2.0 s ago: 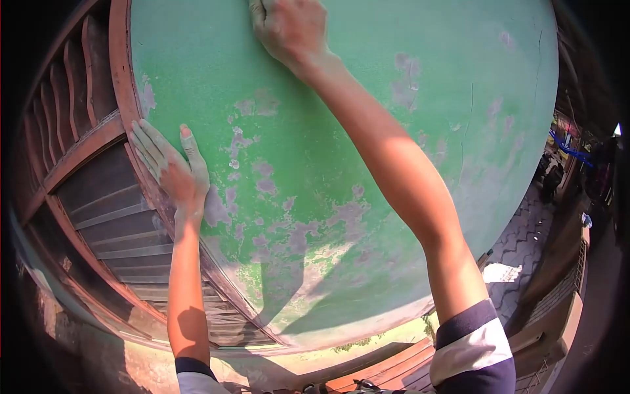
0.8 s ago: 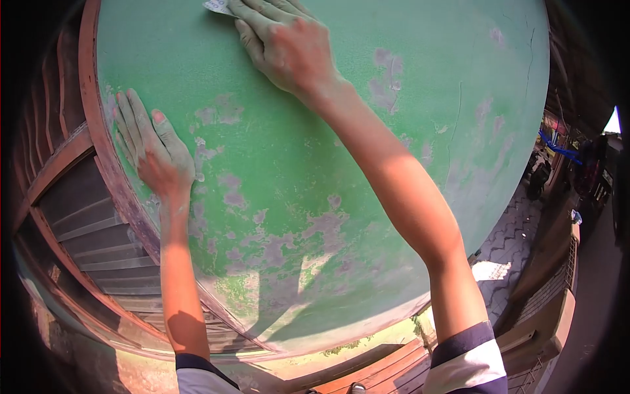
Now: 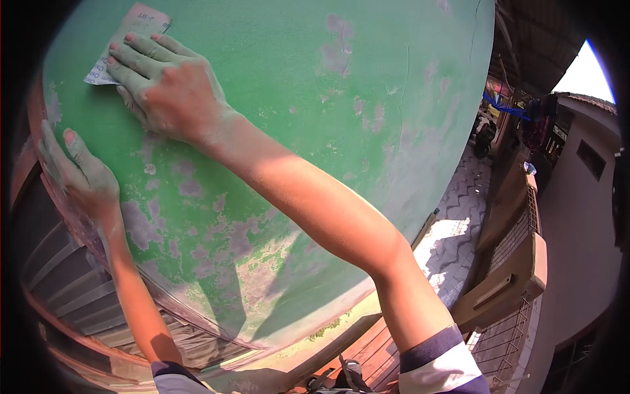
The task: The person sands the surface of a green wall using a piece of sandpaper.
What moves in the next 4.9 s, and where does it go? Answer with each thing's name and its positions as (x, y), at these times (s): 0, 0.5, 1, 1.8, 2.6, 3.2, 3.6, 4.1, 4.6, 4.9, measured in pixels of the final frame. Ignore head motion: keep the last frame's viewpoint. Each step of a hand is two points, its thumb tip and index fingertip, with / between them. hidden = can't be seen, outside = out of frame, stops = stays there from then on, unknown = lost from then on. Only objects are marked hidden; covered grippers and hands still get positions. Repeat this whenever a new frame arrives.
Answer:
piece of sandpaper: (128, 44) hidden hidden outside (209, 5) (72, 105) (375, 16) (73, 111) (374, 20) (387, 33)
left hand: (70, 127)/(47, 119) (78, 118)/(52, 104) (77, 117)/(55, 101) (90, 88)/(82, 48) unknown
right hand: (125, 83)/(121, 59) outside outside (380, 6)/outside (225, 2)/outside (90, 106)/(97, 90) (353, 25)/(360, 25) (80, 144)/(74, 113) (357, 25)/(357, 32) (139, 57)/(149, 38)

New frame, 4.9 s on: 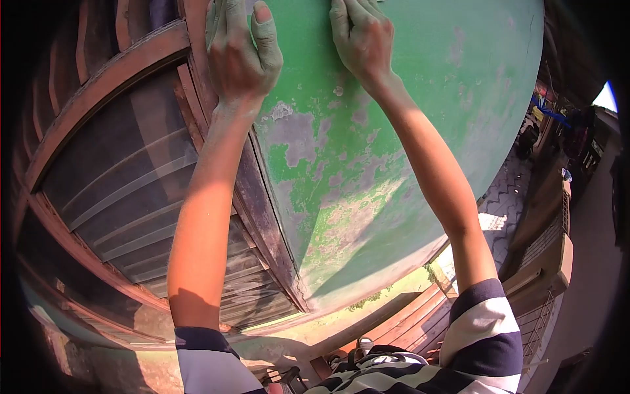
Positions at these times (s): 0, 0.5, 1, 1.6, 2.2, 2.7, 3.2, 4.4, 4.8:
piece of sandpaper: (483, 44) (490, 59) (470, 39) (431, 8) (342, 11) outside (333, 15) (299, 94) (254, 56)
left hand: (262, 9)/outside (266, 11)/outside (279, 21)/outside (295, 21)/outside (340, 59)/(362, 17) outside (349, 44)/(345, 15) (316, 111)/(308, 80) (279, 82)/(266, 51)
right hand: (352, 6)/outside (481, 57)/(480, 54) (299, 4)/outside (418, 16)/(422, 4) (356, 49)/(349, 43) (451, 21)/(439, 21) (464, 38)/(465, 21) (404, 26)/(407, 37) (406, 28)/(404, 39)

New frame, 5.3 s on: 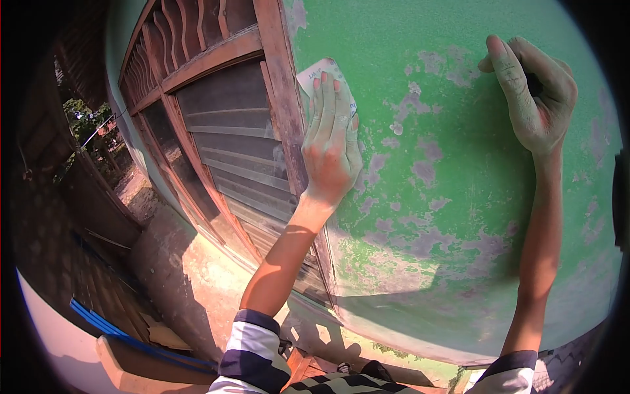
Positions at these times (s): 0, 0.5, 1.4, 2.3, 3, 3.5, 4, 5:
piece of sandpaper: (326, 86) (338, 89) (364, 39) (395, 5) (430, 104) (425, 104) (441, 104) (470, 96)
left hand: (348, 117)/(339, 83) (365, 123)/(356, 87) (401, 82)/(392, 37) (404, 45)/(397, 2) (444, 131)/(450, 91) (439, 126)/(442, 85) (455, 129)/(459, 89) (487, 120)/(483, 76)
right hand: (493, 52)/(486, 56) (486, 40)/(478, 39) (488, 16)/(479, 28) unknown

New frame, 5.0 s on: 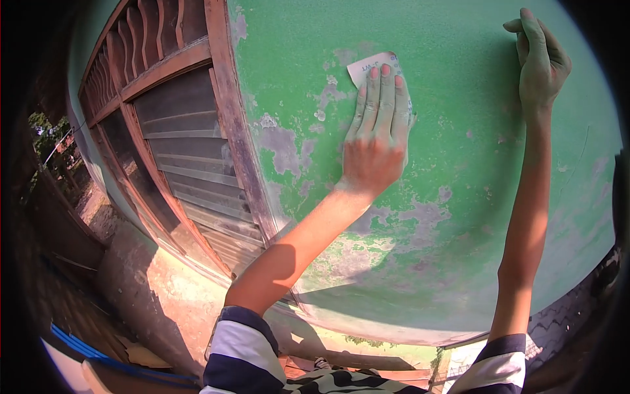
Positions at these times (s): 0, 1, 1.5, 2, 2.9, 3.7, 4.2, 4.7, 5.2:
piece of sandpaper: (380, 80) (454, 68) (501, 112) (519, 102) (517, 30) (548, 91) (556, 83) (562, 81) (568, 107)
left hand: (399, 98)/(390, 62) (470, 99)/(472, 62) (505, 138)/(516, 108) (524, 128)/(535, 97) (521, 78)/(523, 49) (544, 119)/(554, 96) (552, 113)/(559, 88) (558, 122)/(570, 99) (563, 149)/(575, 128)
right hand: (529, 18)/(512, 18) (578, 62)/(565, 53) (580, 61)/(565, 73) (581, 70)/(568, 81) (595, 97)/(585, 103) unknown

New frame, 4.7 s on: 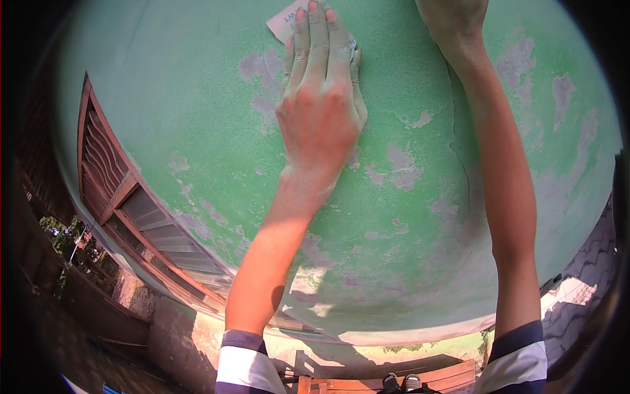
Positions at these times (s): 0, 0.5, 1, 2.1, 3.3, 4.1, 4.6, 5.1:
piece of sandpaper: (307, 24) (359, 35) (350, 4) outside (518, 72) hidden hidden (567, 57)
left hand: (358, 68)/(348, 24) (403, 92)/(401, 47) (400, 52)/(389, 7) (456, 37)/outside (530, 108)/(534, 73) unknown

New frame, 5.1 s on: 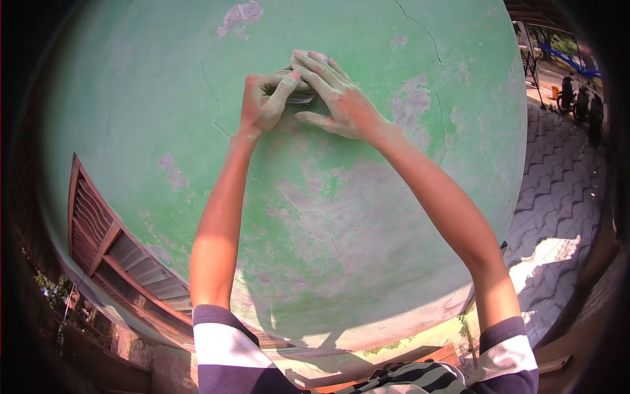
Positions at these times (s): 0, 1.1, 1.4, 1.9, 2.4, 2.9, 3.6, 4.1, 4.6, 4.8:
piece of sandpaper: (306, 76) (295, 123) (266, 138) (279, 137) (293, 95) (311, 92) (414, 65) (427, 66) (428, 49) (460, 53)
left hand: (296, 75)/(307, 79) (183, 57)/(179, 43) (195, 69)/(195, 56) (186, 90)/(198, 76) (213, 100)/(225, 103) (237, 97)/(247, 103) (244, 98)/(253, 91) (310, 96)/(307, 111) (345, 128)/(340, 144) (346, 132)/(342, 148)
right hand: (296, 112)/(296, 59) (296, 149)/(287, 129) (270, 148)/(266, 127) (279, 155)/(269, 136) (297, 121)/(293, 101) (313, 118)/(309, 98) (403, 87)/(405, 73) (420, 91)/(421, 72) (423, 77)/(422, 58) (446, 74)/(449, 56)

